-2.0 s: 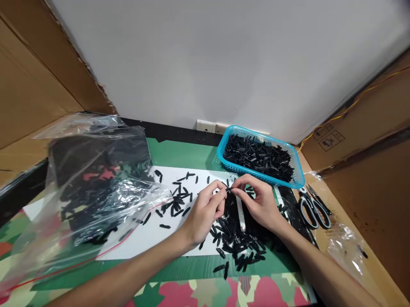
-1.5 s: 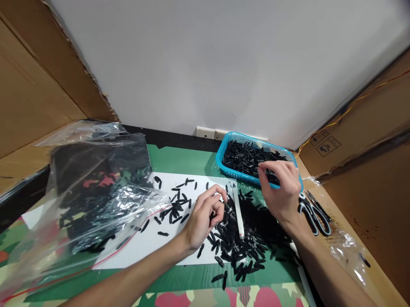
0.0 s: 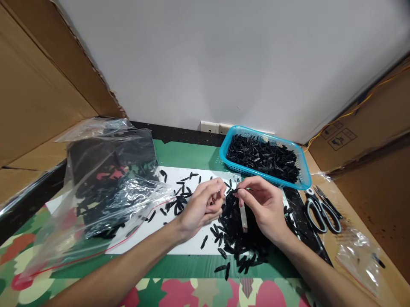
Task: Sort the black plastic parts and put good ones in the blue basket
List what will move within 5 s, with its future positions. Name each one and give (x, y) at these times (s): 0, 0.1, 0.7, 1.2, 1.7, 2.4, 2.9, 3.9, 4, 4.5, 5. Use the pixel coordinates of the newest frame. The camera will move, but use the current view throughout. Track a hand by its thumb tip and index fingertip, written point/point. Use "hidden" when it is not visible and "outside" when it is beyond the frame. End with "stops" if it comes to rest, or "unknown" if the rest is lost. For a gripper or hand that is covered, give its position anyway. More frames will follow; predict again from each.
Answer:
left hand: (224, 181)/(222, 195) (230, 187)/(226, 202) (231, 191)/(227, 203) (230, 189)/(224, 204) (229, 188)/(223, 204) (212, 176)/(210, 188) (209, 182)/(201, 194) (228, 190)/(227, 201) (229, 191)/(227, 202) (229, 193)/(222, 211) (230, 192)/(222, 210)
right hand: (238, 191)/(239, 192) (237, 192)/(238, 192) (235, 192)/(237, 194) (235, 191)/(236, 194) (232, 196)/(232, 200) (221, 221)/(226, 219) (218, 218)/(217, 220) (237, 195)/(238, 197) (237, 195)/(238, 197) (236, 194)/(237, 202) (234, 194)/(235, 203)

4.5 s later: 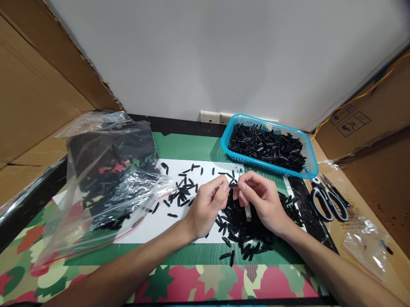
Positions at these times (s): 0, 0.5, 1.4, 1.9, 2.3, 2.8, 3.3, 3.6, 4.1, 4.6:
left hand: (230, 183)/(223, 201) (231, 182)/(223, 201) (220, 175)/(237, 184) (225, 177)/(238, 183) (229, 181)/(229, 193) (231, 183)/(231, 195) (231, 184)/(230, 191) (231, 183)/(230, 194) (231, 180)/(228, 196) (226, 179)/(228, 195)
right hand: (237, 184)/(238, 192) (234, 184)/(236, 193) (223, 211)/(218, 209) (225, 208)/(225, 213) (239, 180)/(240, 183) (237, 182)/(239, 186) (237, 183)/(239, 183) (237, 183)/(238, 186) (236, 182)/(235, 189) (255, 160)/(249, 152)

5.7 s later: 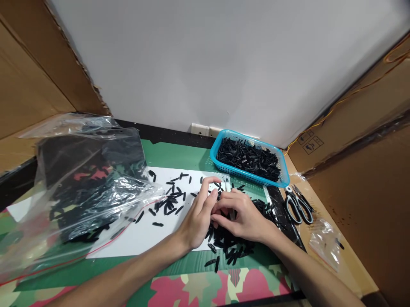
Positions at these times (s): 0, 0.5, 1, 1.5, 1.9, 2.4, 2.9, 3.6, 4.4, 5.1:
left hand: (218, 189)/(220, 184) (218, 188)/(220, 203) (222, 191)/(219, 203) (223, 190)/(218, 207) (222, 190)/(219, 209) (218, 188)/(221, 204) (206, 185)/(222, 191) (220, 190)/(220, 202) stops
right hand: (212, 217)/(215, 222) (226, 193)/(224, 194) (228, 189)/(227, 192) (227, 190)/(226, 195) (228, 188)/(229, 199) (244, 170)/(243, 161) (208, 212)/(205, 215) (229, 188)/(231, 193) (228, 190)/(228, 195) (227, 191)/(226, 191)

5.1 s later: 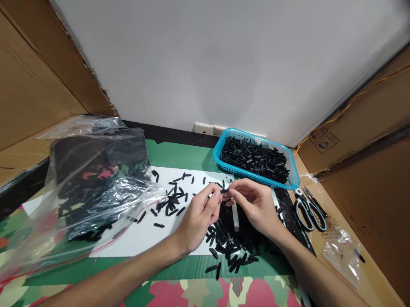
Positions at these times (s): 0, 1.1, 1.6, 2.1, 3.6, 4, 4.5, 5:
right hand: (229, 193)/(228, 193) (226, 193)/(226, 196) (246, 177)/(241, 173) (212, 217)/(208, 222) (226, 192)/(225, 196) (233, 190)/(231, 193) (240, 182)/(232, 181) (214, 218)/(213, 221)

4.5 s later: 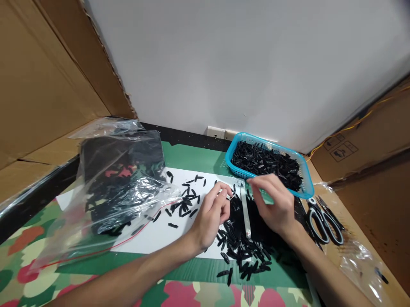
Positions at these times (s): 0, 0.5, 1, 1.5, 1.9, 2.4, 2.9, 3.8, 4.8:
small black plastic part: hidden hidden (230, 206) (238, 196) (239, 196) (239, 196) (240, 199) hidden (243, 203)
left hand: (227, 187)/(231, 199) (226, 189)/(236, 190) (226, 185)/(234, 192) (237, 192)/(233, 204) (236, 193)/(232, 205) (239, 192)/(231, 209) (239, 199)/(233, 211) (245, 207)/(240, 220) (239, 199)/(232, 216)
right hand: (254, 186)/(245, 185) (227, 221)/(226, 223) (237, 206)/(232, 208) (242, 194)/(239, 195) (244, 195)/(241, 196) (244, 195)/(242, 198) (244, 200)/(243, 202) (249, 205)/(251, 212) (244, 207)/(245, 205)

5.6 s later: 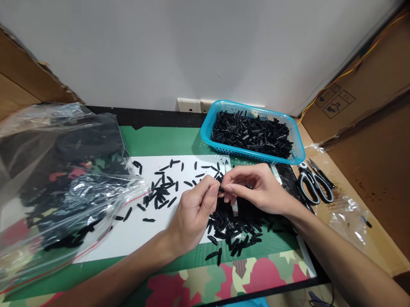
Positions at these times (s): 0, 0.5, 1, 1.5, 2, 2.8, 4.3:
left hand: (217, 187)/(220, 201) (218, 182)/(218, 198) (216, 179)/(216, 197) (219, 182)/(218, 197) (219, 181)/(218, 196) (213, 176)/(209, 194) (193, 178)/(209, 172)
right hand: (222, 190)/(224, 193) (221, 193)/(222, 192) (222, 193)/(224, 188) (221, 187)/(222, 190) (219, 195)/(224, 191) (220, 189)/(219, 178) (200, 211)/(198, 213)

